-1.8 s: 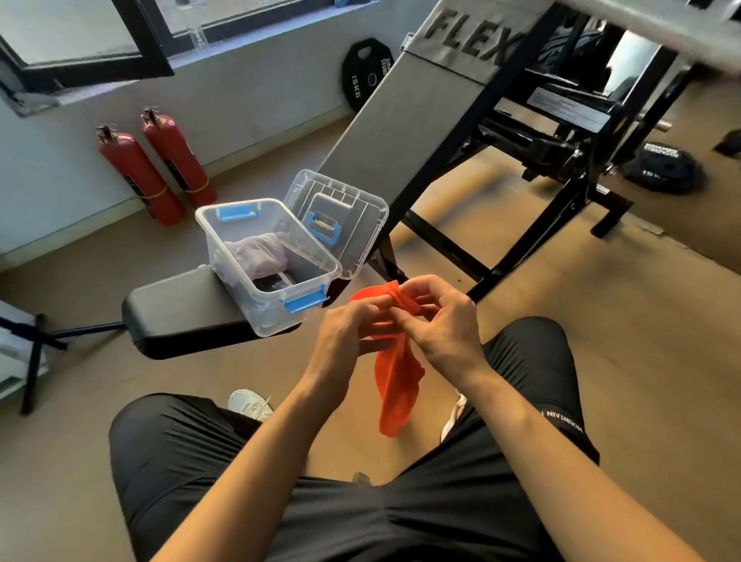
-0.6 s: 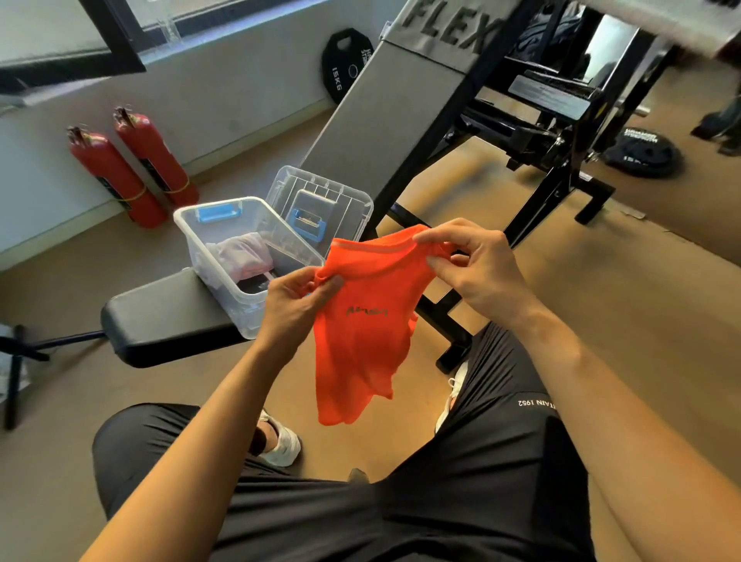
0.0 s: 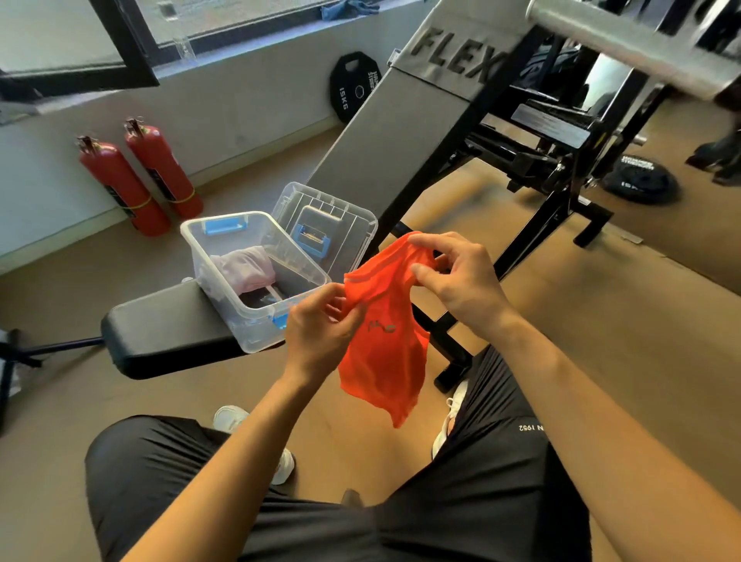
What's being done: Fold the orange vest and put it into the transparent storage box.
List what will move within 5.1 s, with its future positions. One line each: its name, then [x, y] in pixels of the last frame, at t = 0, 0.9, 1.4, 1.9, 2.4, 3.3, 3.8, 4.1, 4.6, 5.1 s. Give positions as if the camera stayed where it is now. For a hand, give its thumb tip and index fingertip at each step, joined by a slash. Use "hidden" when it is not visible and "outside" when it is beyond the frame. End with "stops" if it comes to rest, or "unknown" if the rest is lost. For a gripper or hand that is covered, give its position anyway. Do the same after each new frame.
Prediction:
orange vest: [384, 328] [394, 276] [391, 320] [369, 350] [398, 356] [377, 373] [360, 365] [382, 343] [418, 343] [406, 347]
left hand: [363, 299]/[356, 304] [422, 343]/[386, 312] [369, 333]/[372, 330] [359, 300]/[367, 298] [387, 338]/[382, 329] [364, 342]/[358, 337] [362, 315]/[357, 307] [388, 371]/[374, 335] [401, 369]/[392, 342] [377, 306]/[379, 300]
right hand: [412, 265]/[409, 235] [420, 230]/[427, 194] [443, 220]/[457, 188] [375, 355]/[380, 330] [388, 320]/[395, 304] [390, 349]/[392, 319] [365, 336]/[357, 311] [385, 301]/[383, 289] [437, 292]/[433, 283] [422, 320]/[417, 308]

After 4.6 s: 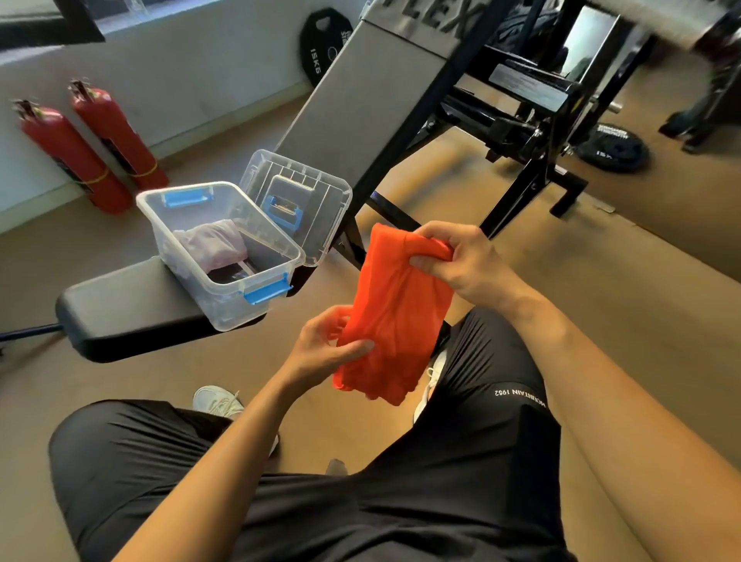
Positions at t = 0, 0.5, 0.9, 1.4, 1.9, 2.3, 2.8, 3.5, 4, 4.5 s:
orange vest: [394, 313] [381, 317] [372, 319] [357, 321] [373, 332] [376, 321] [384, 324] [347, 356] [333, 351] [331, 352]
left hand: [376, 340]/[368, 313] [351, 276]/[352, 270] [336, 263]/[330, 256] [346, 261]/[357, 270] [324, 301]/[327, 292] [380, 327]/[375, 318] [371, 392]/[366, 358] [338, 370]/[334, 354] [337, 363]/[315, 340] [312, 364]/[312, 329]
right hand: [411, 259]/[407, 250] [397, 289]/[392, 278] [393, 263]/[398, 263] [355, 278]/[364, 263] [370, 296]/[365, 285] [397, 260]/[393, 250] [416, 223]/[414, 217] [370, 316]/[367, 301] [347, 395]/[342, 380] [349, 337]/[348, 303]

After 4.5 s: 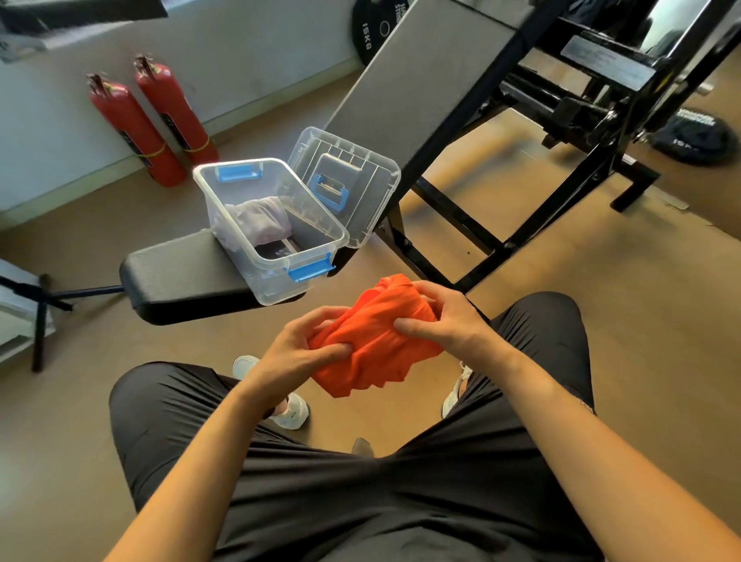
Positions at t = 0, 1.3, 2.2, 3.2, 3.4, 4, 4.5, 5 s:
orange vest: [373, 336] [364, 349] [352, 356] [313, 267] [310, 206] [270, 252] [255, 244] [269, 242]
left hand: [354, 347]/[355, 311] [347, 334]/[338, 308] [329, 308]/[338, 316] [265, 249]/[269, 243] [229, 212]/[213, 208] [207, 232]/[195, 210] [200, 237]/[190, 220] [212, 236]/[195, 217]
right hand: [393, 323]/[393, 288] [387, 351]/[400, 308] [359, 372]/[351, 327] [317, 281]/[300, 239] [315, 222]/[297, 182] [285, 247]/[249, 256] [260, 250]/[236, 230] [279, 250]/[233, 232]

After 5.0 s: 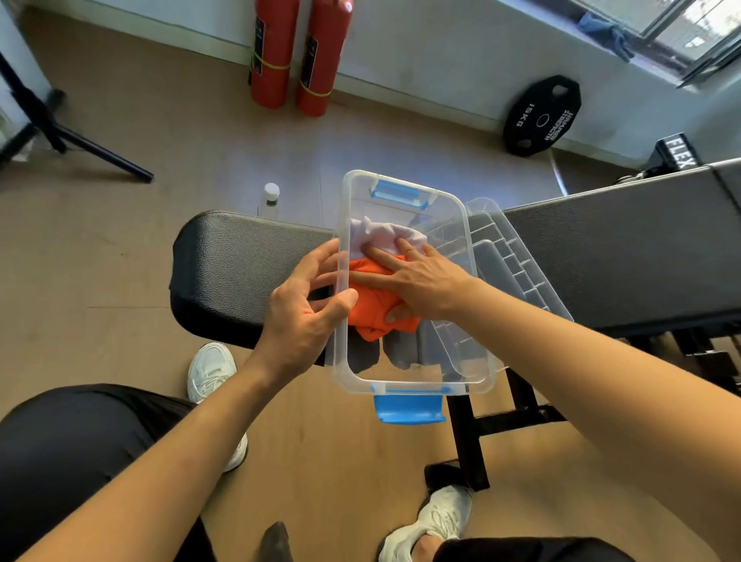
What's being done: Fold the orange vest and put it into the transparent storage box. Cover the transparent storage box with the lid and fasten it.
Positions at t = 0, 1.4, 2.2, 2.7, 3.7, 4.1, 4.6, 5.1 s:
transparent lid with blue handle: [496, 278] [471, 290] [432, 282] [420, 283] [424, 289] stops
left hand: [352, 288]/[340, 238] [402, 288]/[390, 249] [387, 291]/[377, 244] [406, 295]/[393, 242] [404, 299]/[389, 249] [411, 298]/[398, 253] [436, 208]/[405, 190] [415, 200]/[414, 189]
right hand: [384, 321]/[348, 264] [513, 318]/[522, 309] [388, 361]/[420, 308] [409, 403]/[444, 324] [441, 375]/[438, 354] [421, 345]/[433, 298] [444, 348]/[441, 306] [446, 349]/[440, 302]

